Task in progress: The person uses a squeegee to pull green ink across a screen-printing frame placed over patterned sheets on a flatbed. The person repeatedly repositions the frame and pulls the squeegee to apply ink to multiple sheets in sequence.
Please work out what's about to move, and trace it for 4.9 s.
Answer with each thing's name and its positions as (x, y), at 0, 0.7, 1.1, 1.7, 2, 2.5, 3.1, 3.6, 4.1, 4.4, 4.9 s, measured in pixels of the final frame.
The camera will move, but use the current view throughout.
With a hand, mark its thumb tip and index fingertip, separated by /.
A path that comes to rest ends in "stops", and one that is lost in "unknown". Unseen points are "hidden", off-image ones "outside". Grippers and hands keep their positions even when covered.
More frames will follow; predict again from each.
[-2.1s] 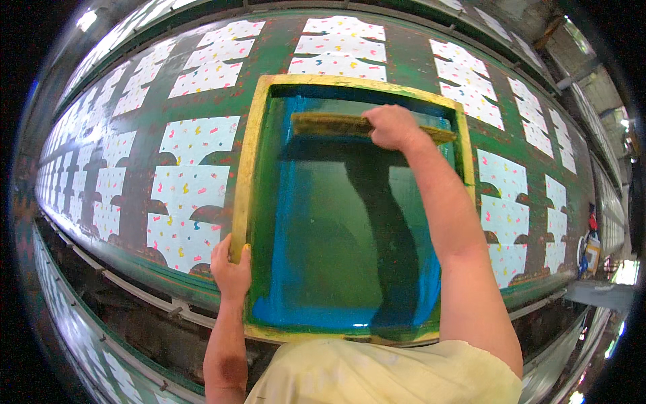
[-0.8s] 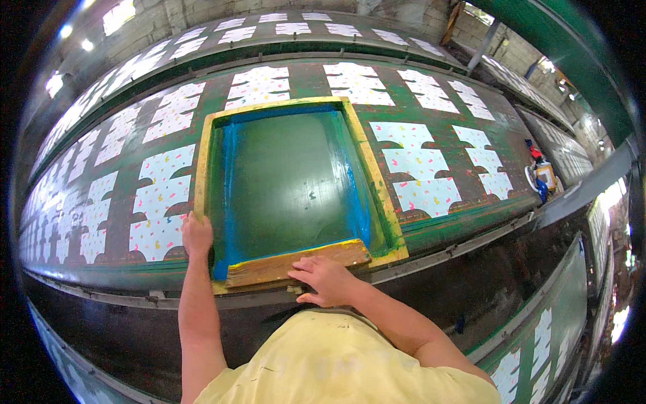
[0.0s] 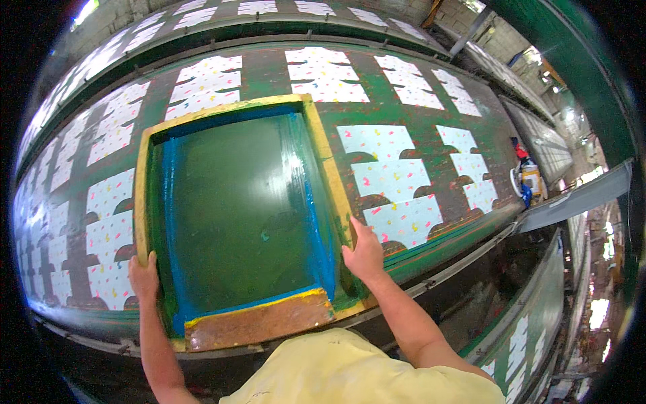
yellow wooden screen-printing frame: (245, 210) (291, 194) (357, 182) (382, 181) (378, 185) (383, 192) (382, 186) (372, 184) (371, 175) (377, 180) (385, 184)
wooden squeegee: (259, 321) (307, 303) (379, 280) (405, 270) (407, 270) (415, 251) (408, 237) (371, 131) (356, 105) (375, 135) (409, 235)
left hand: (150, 254)/(140, 260) (179, 243)/(167, 246) (263, 230)/(241, 235) (310, 221)/(287, 228) (311, 221)/(289, 227) (321, 230)/(301, 215) (321, 232)/(301, 218) (321, 237)/(307, 219) (319, 239)/(308, 221) (319, 235)/(307, 219) (319, 226)/(304, 213)
right hand: (344, 247)/(355, 216) (392, 221)/(398, 194) (437, 211)/(442, 190) (456, 209)/(458, 190) (451, 235)/(453, 215) (429, 255)/(415, 251) (421, 241)/(409, 234) (382, 131)/(368, 127) (374, 108)/(362, 103) (385, 136)/(374, 133) (421, 239)/(409, 236)

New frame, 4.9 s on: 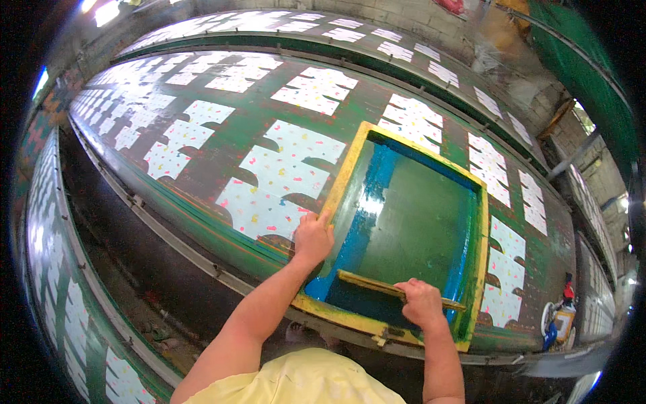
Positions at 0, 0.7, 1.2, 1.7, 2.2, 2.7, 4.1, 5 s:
yellow wooden screen-printing frame: (406, 230) (409, 234) (410, 240) (416, 238) (461, 246) (499, 271) (496, 275) (498, 277)
wooden squeegee: (402, 291) (376, 312) (368, 319) (374, 323) (418, 324) (469, 343) (490, 332) (485, 346)
left hand: (330, 229)/(326, 211) (324, 221)/(304, 213) (322, 222)/(299, 217) (316, 229)/(296, 217) (358, 230)/(347, 226) (433, 271)/(417, 266) (448, 278)/(443, 264) (448, 287)/(446, 265)
right hand: (409, 298)/(399, 288) (426, 327)/(435, 310) (479, 291)/(480, 279) (502, 295)/(493, 280) (520, 286)/(512, 275) (541, 305)/(534, 294) (498, 339)/(495, 330) (493, 350)/(490, 340)

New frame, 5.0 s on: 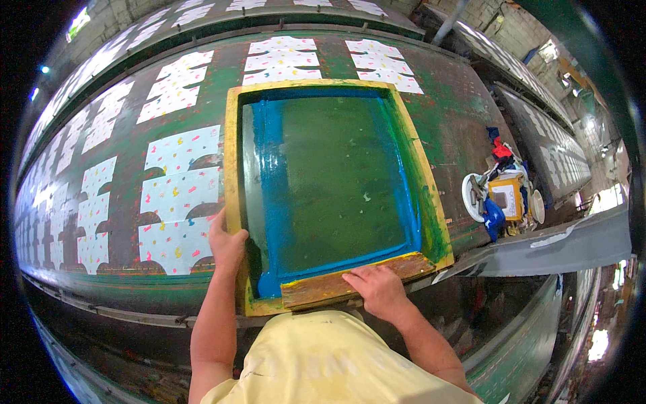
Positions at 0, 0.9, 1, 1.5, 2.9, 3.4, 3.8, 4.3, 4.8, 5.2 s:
wooden squeegee: (358, 281) (359, 276) (360, 276) (363, 281) (325, 93) (330, 117) (349, 207) (355, 273) (350, 277) (345, 281)
left hand: (244, 232)/(231, 207) (237, 195)/(222, 170) (237, 195)/(223, 170) (239, 196)/(223, 175) (233, 202)/(219, 184) (229, 199)/(217, 183) (235, 199)/(220, 187) (240, 214)/(223, 215) (234, 221)/(214, 222) (239, 218)/(218, 221)
right hand: (362, 288)/(348, 277) (364, 282)/(347, 272) (367, 283)/(350, 273) (369, 289)/(353, 277) (329, 95)/(316, 91) (333, 118)/(326, 117) (352, 210)/(340, 205) (348, 293)/(345, 270) (436, 211)/(438, 192) (457, 206)/(447, 188)

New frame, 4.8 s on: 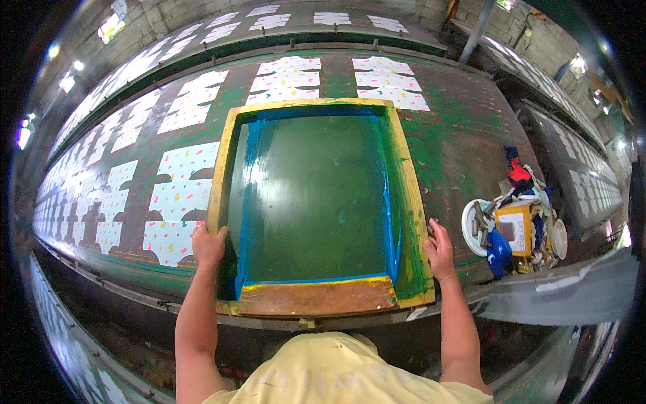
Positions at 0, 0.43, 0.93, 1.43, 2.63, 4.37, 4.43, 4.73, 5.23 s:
yellow wooden screen-printing frame: (316, 200) (318, 204) (226, 217) (117, 308) outside outside outside outside outside
wooden squeegee: (318, 298) (314, 301) (267, 312) (187, 344) outside outside outside outside outside
left hand: (224, 229)/(209, 227) (230, 227)/(213, 228) (172, 247)/(159, 246) (130, 350)/(126, 352) outside outside outside outside outside
right hand: (423, 241)/(431, 219) (451, 236)/(443, 215) (453, 237)/(436, 191) (189, 174)/(169, 160) outside outside outside outside outside

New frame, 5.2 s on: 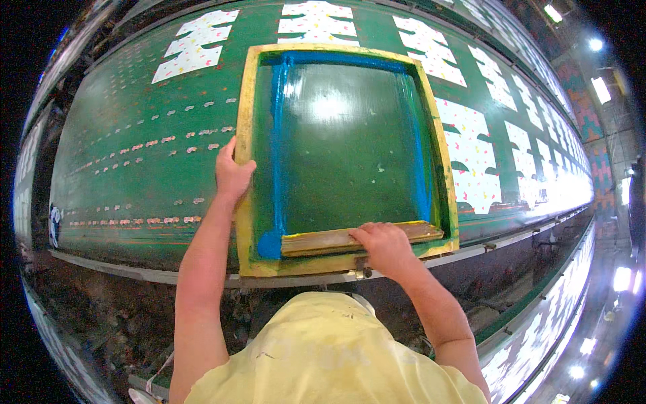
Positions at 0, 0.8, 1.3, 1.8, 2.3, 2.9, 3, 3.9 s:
yellow wooden screen-printing frame: (345, 151) (345, 147) (343, 145) (342, 137) (342, 136) (347, 150) (347, 151) (340, 147)
wooden squeegee: (361, 238) (361, 236) (359, 189) (352, 82) (353, 60) (360, 159) (363, 182) (366, 246)
left hand: (250, 162)/(234, 137) (253, 169)/(237, 142) (247, 174)/(231, 149) (248, 168)/(242, 149) (248, 166)/(243, 149) (252, 155)/(244, 142) (252, 154)/(243, 140) (241, 147)/(225, 160)
right hand: (368, 248)/(354, 233) (359, 246)/(353, 231) (360, 200)/(350, 185) (357, 89)/(344, 80) (356, 62)/(349, 59) (366, 163)/(356, 157) (368, 188)/(357, 180) (431, 227)/(437, 211)

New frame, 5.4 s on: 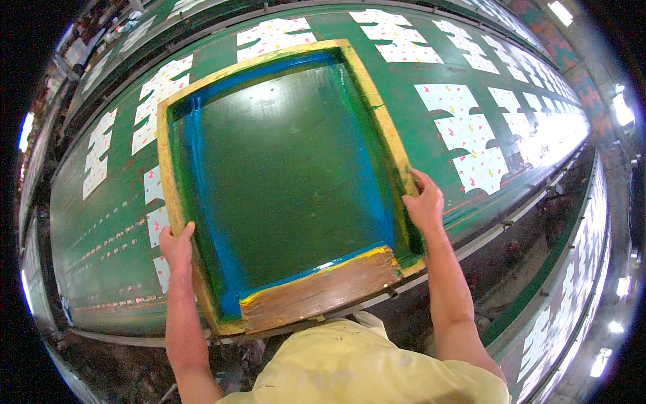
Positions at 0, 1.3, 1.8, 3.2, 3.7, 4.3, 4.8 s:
yellow wooden screen-printing frame: (283, 180) (338, 176) (339, 181) (330, 162) (334, 160) (336, 160) (340, 161)
wooden squeegee: (321, 290) (380, 271) (386, 261) (314, 71) (330, 105) (379, 244) (380, 266)
left hand: (190, 224)/(180, 230) (247, 218)/(232, 218) (251, 227)/(238, 209) (250, 231)/(234, 218) (254, 228)/(237, 216) (257, 212)/(239, 205) (242, 210)/(230, 219)
right hand: (407, 197)/(412, 171) (403, 277)/(387, 266) (391, 270)/(374, 263) (320, 77)/(307, 71) (335, 110)/(329, 107) (387, 252)/(368, 244) (391, 295)/(384, 271)

